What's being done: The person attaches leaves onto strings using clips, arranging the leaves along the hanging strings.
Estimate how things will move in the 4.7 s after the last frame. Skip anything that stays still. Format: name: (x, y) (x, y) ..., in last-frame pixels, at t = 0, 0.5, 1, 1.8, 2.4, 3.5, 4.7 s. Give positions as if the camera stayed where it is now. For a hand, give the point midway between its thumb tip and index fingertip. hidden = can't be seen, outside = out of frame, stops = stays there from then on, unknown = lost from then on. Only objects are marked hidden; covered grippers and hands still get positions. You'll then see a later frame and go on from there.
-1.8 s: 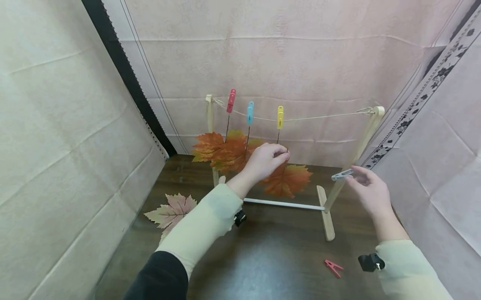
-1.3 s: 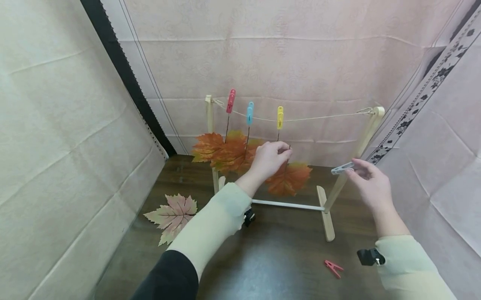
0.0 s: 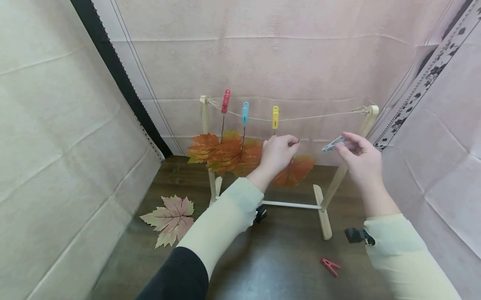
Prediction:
orange maple leaf: (293, 171) (300, 167) (300, 164) (303, 162) (301, 160) (300, 159) (292, 163)
pale gray-blue clothespin: (333, 144) (332, 130) (324, 111) (313, 105) (309, 111) (307, 118) (306, 117)
left hand: (298, 142) (304, 136) (304, 135) (304, 131) (305, 130) (304, 133) (294, 147)
right hand: (338, 138) (333, 119) (326, 100) (314, 92) (307, 96) (307, 99) (317, 118)

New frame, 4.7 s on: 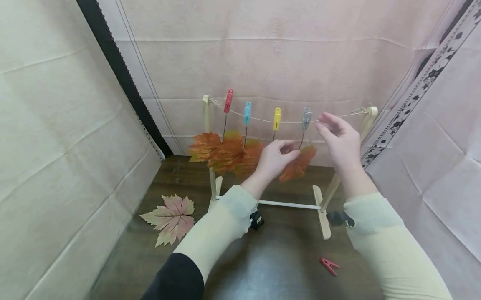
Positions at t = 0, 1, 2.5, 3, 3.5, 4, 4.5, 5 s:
left hand: (295, 147) (284, 173) (250, 194) (240, 196) (224, 200) (210, 200) (201, 205) (201, 213)
right hand: (318, 118) (323, 147) (317, 191) (319, 199) (319, 210) (320, 220) (320, 228) (323, 242)

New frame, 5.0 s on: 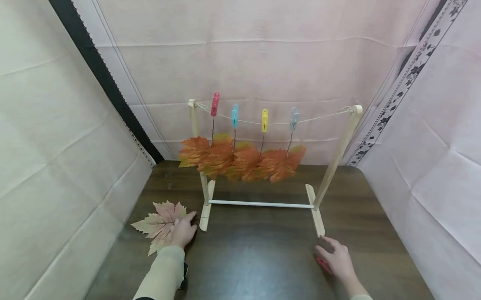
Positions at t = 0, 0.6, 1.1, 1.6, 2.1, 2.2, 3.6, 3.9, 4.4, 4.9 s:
orange maple leaf with pale underside: (162, 224) (162, 224) (161, 231) (163, 229) (164, 224) (164, 223) (192, 210) (194, 211) (213, 205) (226, 204)
red clothespin: (323, 264) (324, 263) (325, 262) (325, 262) (325, 262) (326, 262) (336, 228) (336, 220) (336, 208) (345, 194)
left hand: (194, 218) (192, 223) (192, 223) (192, 218) (190, 211) (190, 210) (191, 193) (196, 192) (209, 191) (223, 188)
right hand: (317, 241) (319, 250) (319, 255) (320, 259) (323, 262) (324, 263) (335, 229) (334, 221) (337, 207) (347, 191)

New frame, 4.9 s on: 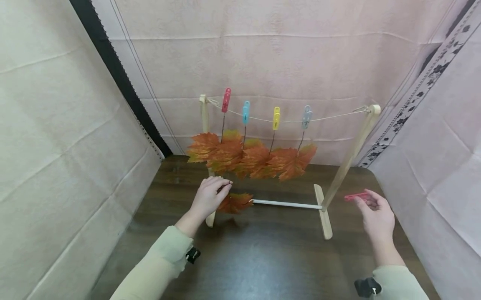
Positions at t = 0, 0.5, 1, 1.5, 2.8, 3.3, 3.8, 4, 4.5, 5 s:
orange maple leaf with pale underside: (234, 203) (247, 204) (260, 202) (268, 202) (295, 187) (305, 184) (305, 179) (311, 177) (319, 169) (322, 163)
red clothespin: (357, 197) (362, 188) (365, 181) (366, 175) (348, 146) (344, 142) (348, 131) (346, 129) (349, 113) (352, 107)
left hand: (230, 186) (244, 183) (262, 179) (269, 177) (301, 161) (305, 153) (310, 152) (316, 148) (323, 138) (329, 132)
right hand: (359, 194) (364, 182) (367, 174) (366, 168) (347, 139) (343, 135) (346, 127) (345, 123) (348, 105) (351, 98)

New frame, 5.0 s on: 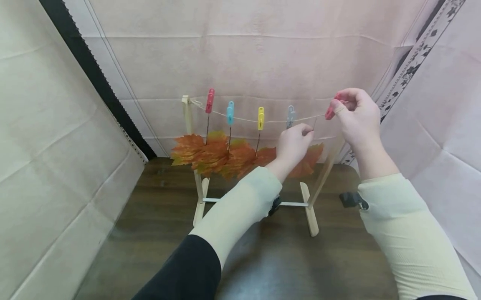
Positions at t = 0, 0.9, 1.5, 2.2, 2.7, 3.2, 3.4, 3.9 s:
orange maple leaf with pale underside: (306, 162) (311, 158) (315, 157) (316, 157) (313, 157) (307, 158) stops
red clothespin: (333, 107) (327, 104) (324, 107) (323, 110) (321, 112) stops
left hand: (313, 131) (317, 128) (319, 125) (320, 125) (316, 132) (305, 141) (299, 143) (289, 148)
right hand: (332, 98) (323, 95) (320, 99) (318, 99) (317, 102) (326, 110) (329, 115) (326, 136)

